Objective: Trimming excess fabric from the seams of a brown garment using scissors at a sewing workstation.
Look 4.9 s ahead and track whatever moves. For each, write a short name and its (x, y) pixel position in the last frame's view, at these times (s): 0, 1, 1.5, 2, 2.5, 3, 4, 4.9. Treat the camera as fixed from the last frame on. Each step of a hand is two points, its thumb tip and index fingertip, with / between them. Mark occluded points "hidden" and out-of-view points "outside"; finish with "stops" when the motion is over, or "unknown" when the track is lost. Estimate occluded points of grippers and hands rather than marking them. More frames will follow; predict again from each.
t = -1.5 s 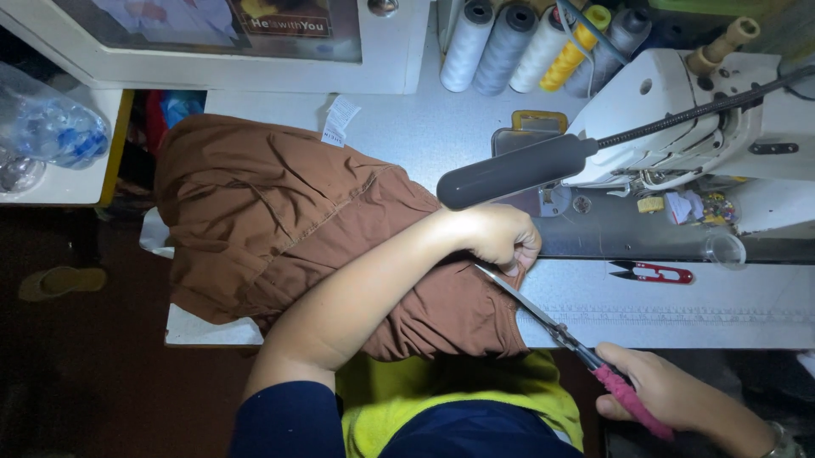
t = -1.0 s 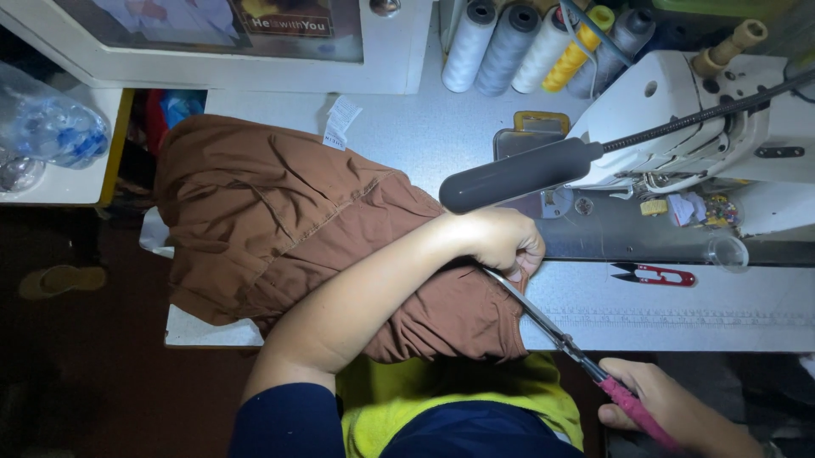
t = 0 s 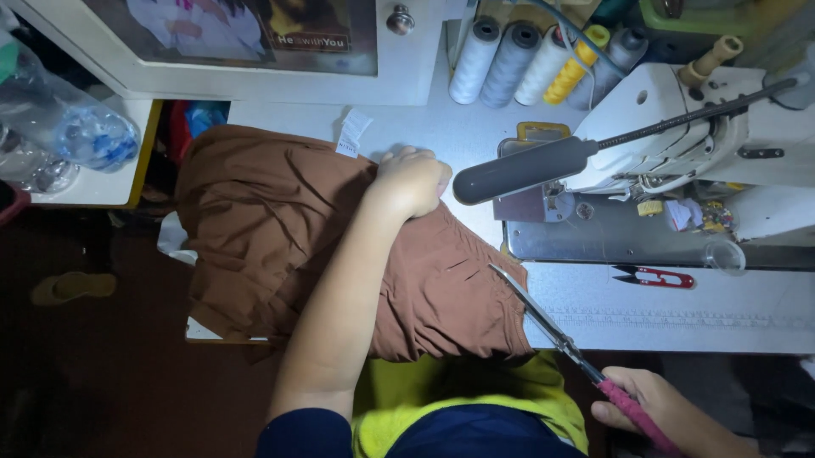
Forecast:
pink-handled fabric scissors: (570, 350) (566, 346) (559, 340) (549, 336) (548, 336) (547, 335) (535, 313) (538, 315)
left hand: (422, 191)/(440, 200) (500, 256)/(486, 257) (491, 242)/(501, 258) (494, 245)/(502, 252) (497, 249)/(501, 248) (473, 229)/(469, 224) (485, 232)/(474, 224) (446, 206)/(458, 214)
right hand: (587, 409)/(614, 412) (580, 404)/(598, 408) (566, 396)/(566, 400) (552, 388)/(561, 396) (551, 391)/(577, 397) (552, 394)/(573, 400) (548, 363)/(559, 369) (545, 369)/(585, 371)

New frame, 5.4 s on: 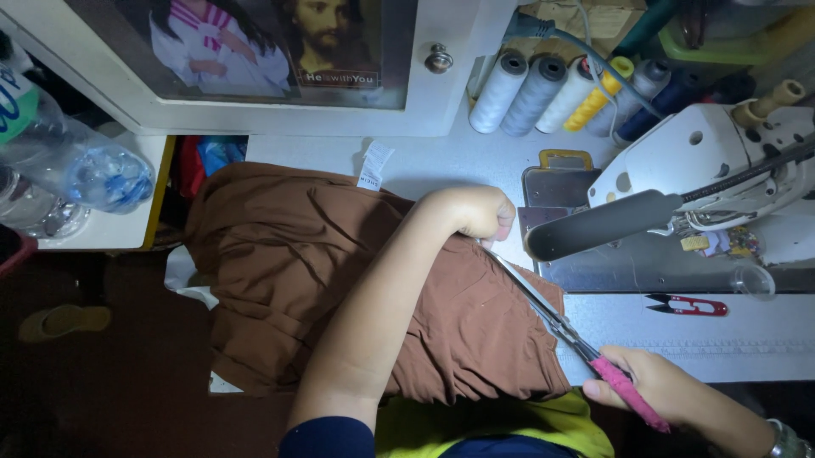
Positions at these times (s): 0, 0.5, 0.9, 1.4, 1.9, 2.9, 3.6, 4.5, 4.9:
pink-handled fabric scissors: (567, 332) (563, 332) (558, 320) (556, 324) (542, 302) (536, 290) stops
brown garment: (354, 274) (352, 275) (350, 275) (350, 278) (345, 282) stops
brown fabric strip: hidden hidden hidden (548, 274) (543, 271) (538, 251) (535, 248) (532, 242) (526, 222)
left hand: (476, 235)/(500, 245) (516, 269)/(536, 257) (513, 265)/(530, 256) (518, 258)/(532, 246) (516, 257)/(537, 244) (515, 241)/(534, 229) (514, 235)/(534, 225) (517, 229)/(540, 218) (537, 213)/(548, 195)
right hand: (582, 388)/(615, 388) (573, 380)/(607, 377) (570, 369)/(607, 370) (564, 373)/(607, 372) (549, 343)/(581, 350) (554, 332)/(579, 337) (555, 332)/(583, 339) (550, 338)/(591, 340) (542, 337)/(580, 344)

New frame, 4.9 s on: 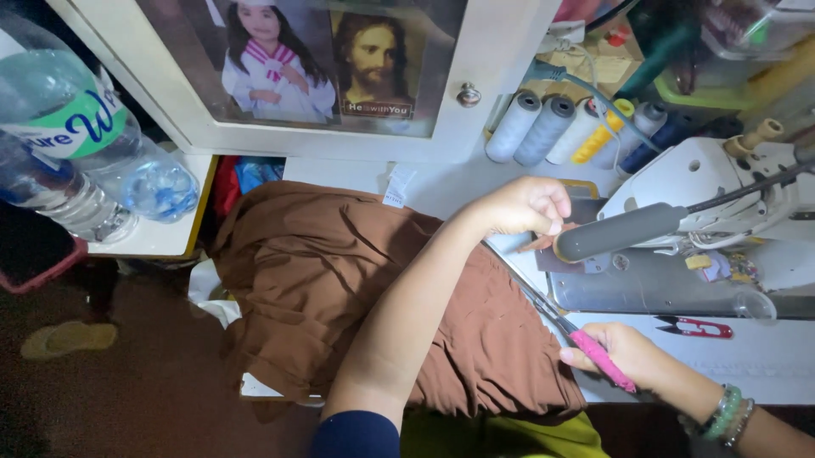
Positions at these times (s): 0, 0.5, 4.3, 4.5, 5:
pink-handled fabric scissors: (550, 312) (557, 289) (564, 284) (564, 284) (504, 229)
brown fabric strip: (545, 240) (527, 243) hidden hidden hidden
left hand: (555, 231)/(564, 216) (544, 234)/(556, 220) (533, 336)/(502, 286) (533, 338)/(500, 289) (494, 318)/(488, 283)
right hand: (559, 353)/(596, 359) (588, 333)/(590, 306) unknown

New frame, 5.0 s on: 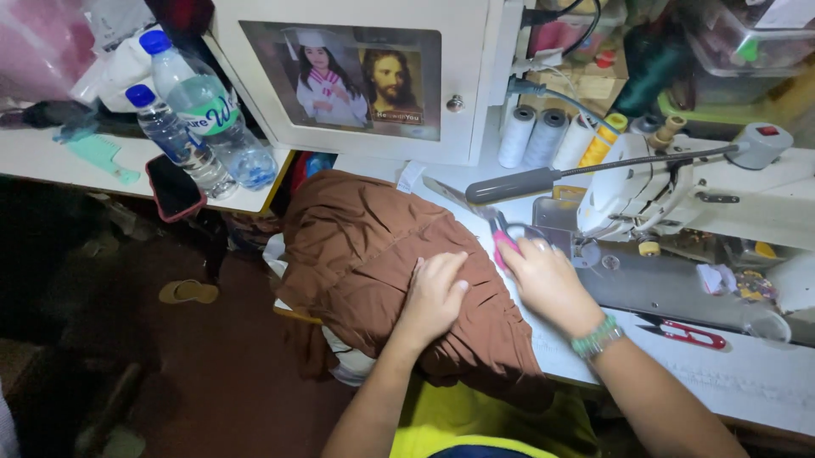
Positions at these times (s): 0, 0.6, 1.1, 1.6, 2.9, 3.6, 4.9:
pink-handled fabric scissors: (494, 219) (468, 180) stops
red thread snips: (684, 333) (684, 333) (684, 333) (684, 333) hidden (508, 258) (505, 257)
left hand: (466, 286)/(465, 256) (399, 258)/(400, 246) (415, 272)/(400, 248) (428, 277)/(407, 249) (494, 254)/(472, 238) (489, 252)/(468, 241) (491, 253)/(471, 251)
right hand: (506, 268)/(500, 245) (492, 251)/(466, 246) (497, 255)/(466, 252) (498, 254)/(467, 249) (597, 293)/(593, 282) (501, 264)/(502, 258) (500, 258)/(501, 263)

